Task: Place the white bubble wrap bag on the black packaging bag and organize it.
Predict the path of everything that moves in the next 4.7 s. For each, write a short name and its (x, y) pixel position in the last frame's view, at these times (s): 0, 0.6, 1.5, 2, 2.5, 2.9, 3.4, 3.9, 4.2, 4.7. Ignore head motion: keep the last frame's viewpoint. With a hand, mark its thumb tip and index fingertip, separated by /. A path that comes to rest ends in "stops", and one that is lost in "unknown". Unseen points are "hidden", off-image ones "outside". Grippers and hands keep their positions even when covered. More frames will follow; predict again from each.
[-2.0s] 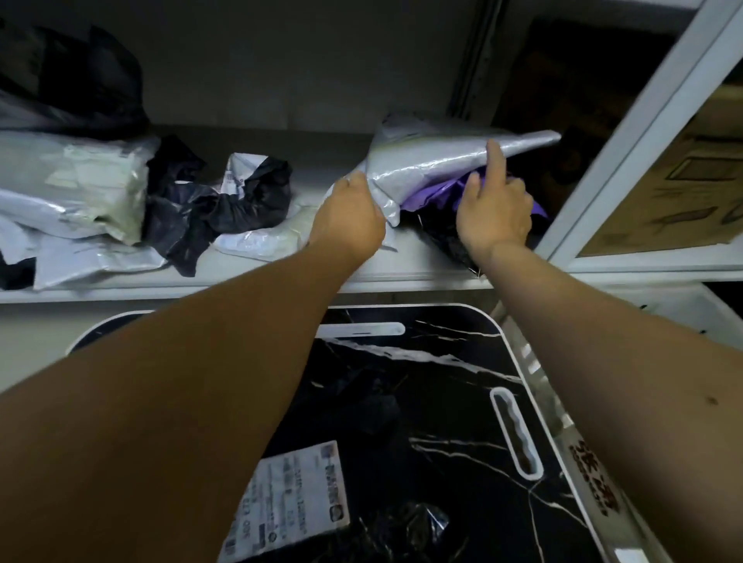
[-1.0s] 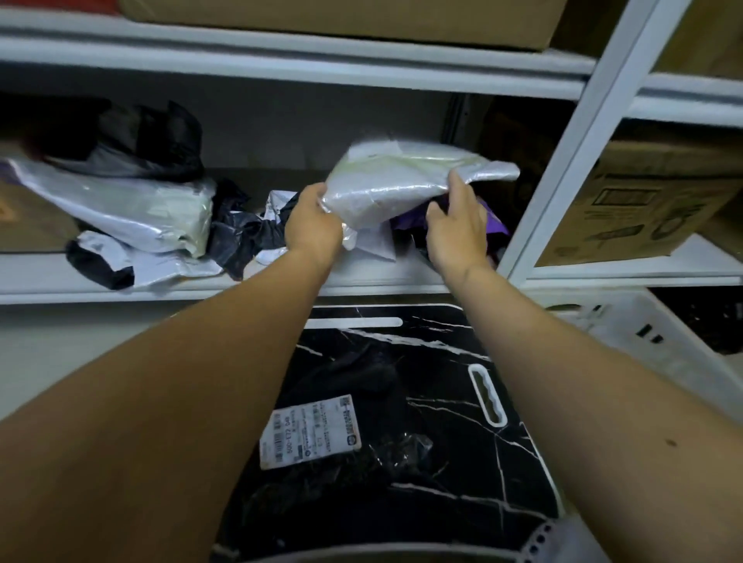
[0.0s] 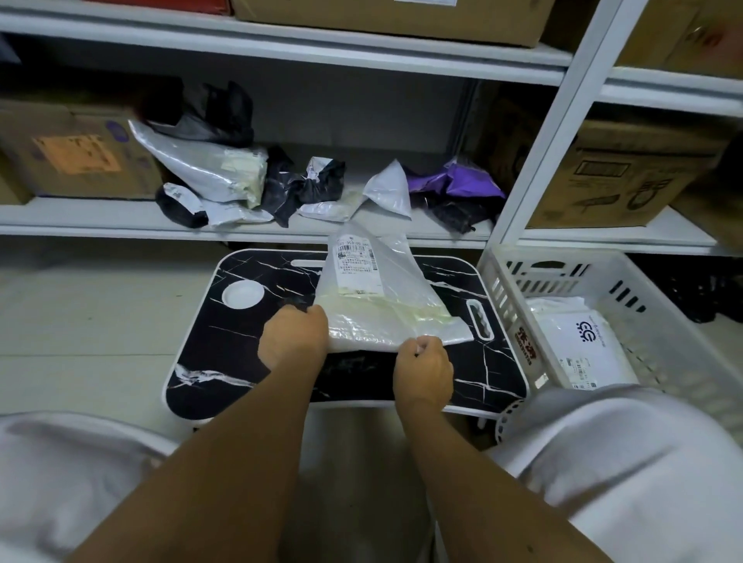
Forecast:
white bubble wrap bag: (374, 296) (382, 304) (378, 304) (377, 308) (370, 306) (366, 307) (367, 307) (368, 284) (347, 302) (363, 322)
left hand: (305, 308)/(300, 322) (370, 340)/(364, 296) (371, 331)/(366, 298) (330, 274)/(331, 283) (315, 253)/(296, 239) (309, 254)/(275, 262) (331, 299)/(324, 320) (316, 280)/(321, 283) (321, 228)/(319, 229) (373, 295)/(366, 264)
right hand: (418, 341)/(418, 342) (371, 334)/(377, 306) (372, 315)/(375, 295) (373, 309)/(379, 305) (371, 321)/(374, 298) (368, 311)/(378, 297) (332, 312)/(340, 293) (400, 269)/(404, 264) (395, 260)/(399, 263) (376, 311)/(380, 295)

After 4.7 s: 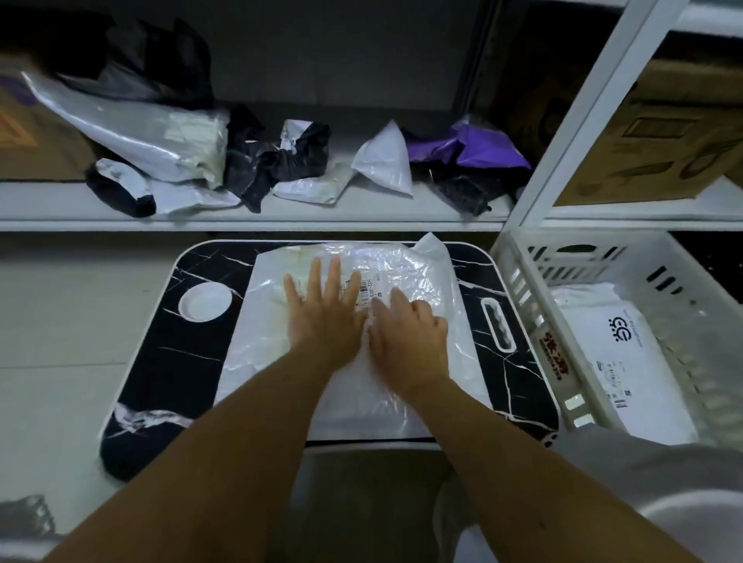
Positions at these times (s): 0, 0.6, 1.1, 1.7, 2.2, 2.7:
left hand: (366, 304)/(357, 263) (354, 294)/(334, 288) (358, 293)/(333, 267) (324, 302)/(294, 276) (354, 369)/(317, 318) (354, 331)/(317, 326)
right hand: (371, 325)/(375, 302) (377, 298)/(386, 299) (363, 291)/(375, 274) (393, 298)/(402, 283) (362, 352)/(380, 315) (400, 340)/(394, 326)

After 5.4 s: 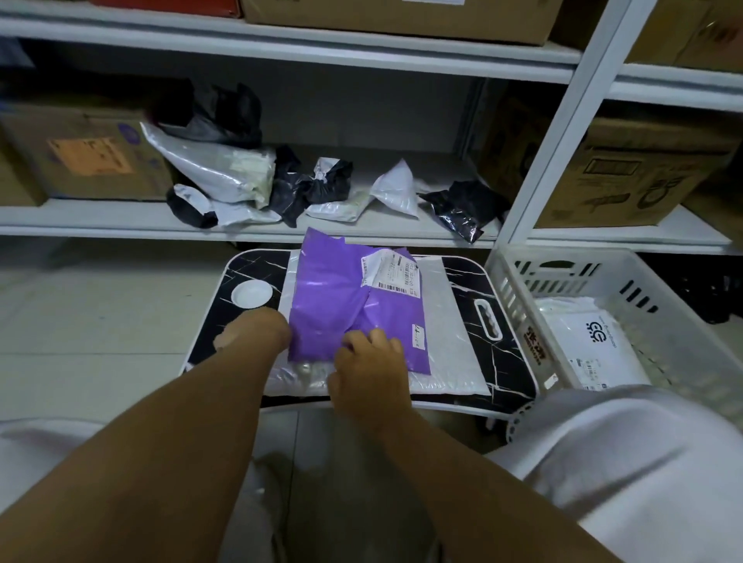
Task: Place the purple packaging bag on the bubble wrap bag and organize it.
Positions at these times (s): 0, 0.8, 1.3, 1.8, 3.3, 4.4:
purple packaging bag: (358, 304) (351, 311) (358, 314) (358, 314) (368, 324) (366, 322)
left hand: (270, 338)/(257, 331) (349, 337)/(334, 309) (360, 309)/(348, 284) (343, 287)/(332, 294) (367, 290)/(360, 273) (372, 337)/(361, 307)
right hand: (341, 369)/(348, 370) (361, 347)/(370, 316) (368, 300)/(377, 273) (381, 284)/(386, 293) (374, 284)/(381, 275) (376, 336)/(386, 309)

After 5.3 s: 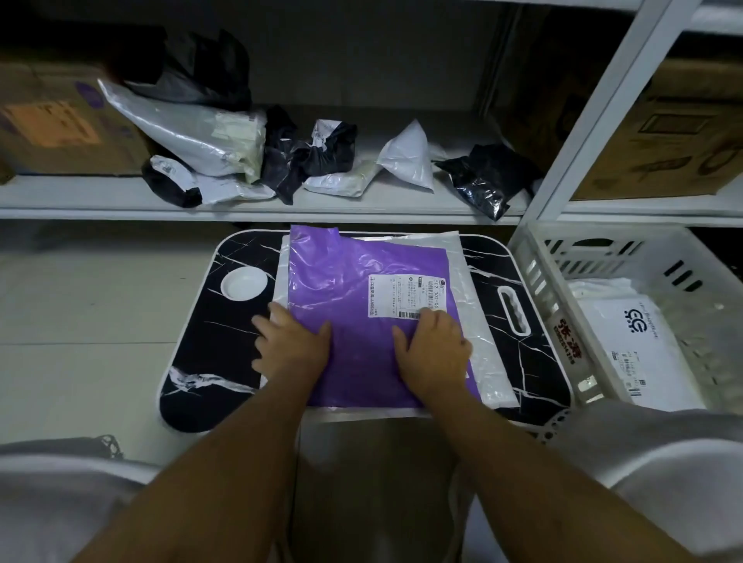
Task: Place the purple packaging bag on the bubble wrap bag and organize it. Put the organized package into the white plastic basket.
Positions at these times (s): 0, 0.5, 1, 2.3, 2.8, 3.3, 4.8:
white bubble wrap bag: (476, 331) (469, 278) (294, 282) (660, 129) (588, 312) (630, 326) (612, 335)
purple packaging bag: (371, 322) (386, 318) (384, 334) outside (711, 397) (692, 410) (639, 421)
left hand: (328, 322)/(277, 308) (338, 316)/(318, 324) (321, 330)/(289, 336) (663, 216)/(628, 206) unknown
right hand: (395, 325)/(422, 312) (430, 303)/(496, 317) (415, 324)/(435, 326) outside outside (734, 382)/outside (620, 356)/(650, 351)

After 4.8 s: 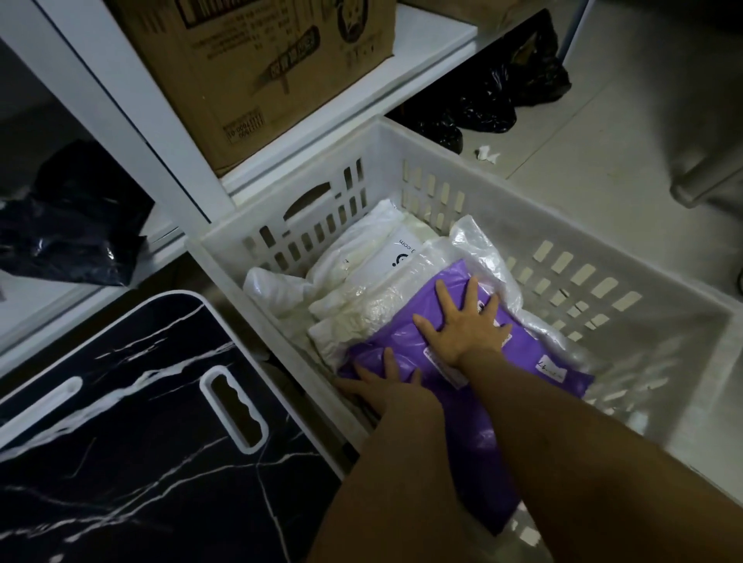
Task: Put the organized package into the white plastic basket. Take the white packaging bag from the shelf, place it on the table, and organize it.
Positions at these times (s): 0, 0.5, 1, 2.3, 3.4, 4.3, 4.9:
white bubble wrap bag: (395, 296) (397, 297) (437, 256) stops
purple packaging bag: (470, 377) (456, 381) (446, 410) hidden hidden hidden (424, 362)
left hand: (422, 439)/(415, 362) (423, 409)/(407, 363) (412, 360)/(406, 332) outside outside unknown
right hand: (416, 315)/(441, 279) (432, 314)/(452, 287) (416, 334)/(439, 316) outside outside unknown

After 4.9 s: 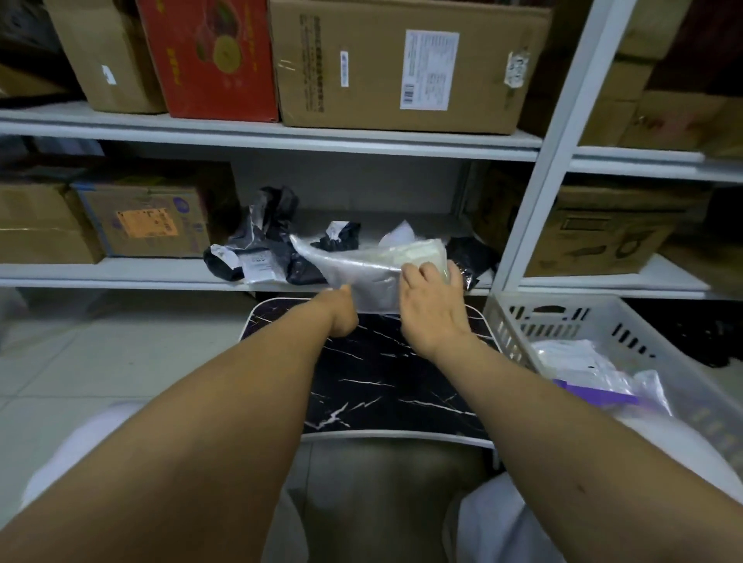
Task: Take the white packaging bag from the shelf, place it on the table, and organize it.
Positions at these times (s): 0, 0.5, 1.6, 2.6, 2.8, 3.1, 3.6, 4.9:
white packaging bag with orange-marked label: (371, 273) (388, 331) (386, 379) (381, 373) (379, 372) (382, 371) (380, 367) (379, 375)
left hand: (342, 314)/(344, 283) (340, 343)/(335, 347) (358, 362)/(349, 338) (378, 359)/(359, 334) (359, 347)/(351, 319) (375, 343)/(362, 323) (378, 394)/(363, 364) (383, 356)/(369, 330)
right hand: (405, 300)/(399, 280) (340, 401)/(337, 374) (360, 360)/(354, 343) (392, 340)/(415, 321) (401, 339)/(415, 312) (390, 352)/(401, 326) (383, 395)/(398, 370) (378, 349)/(387, 325)

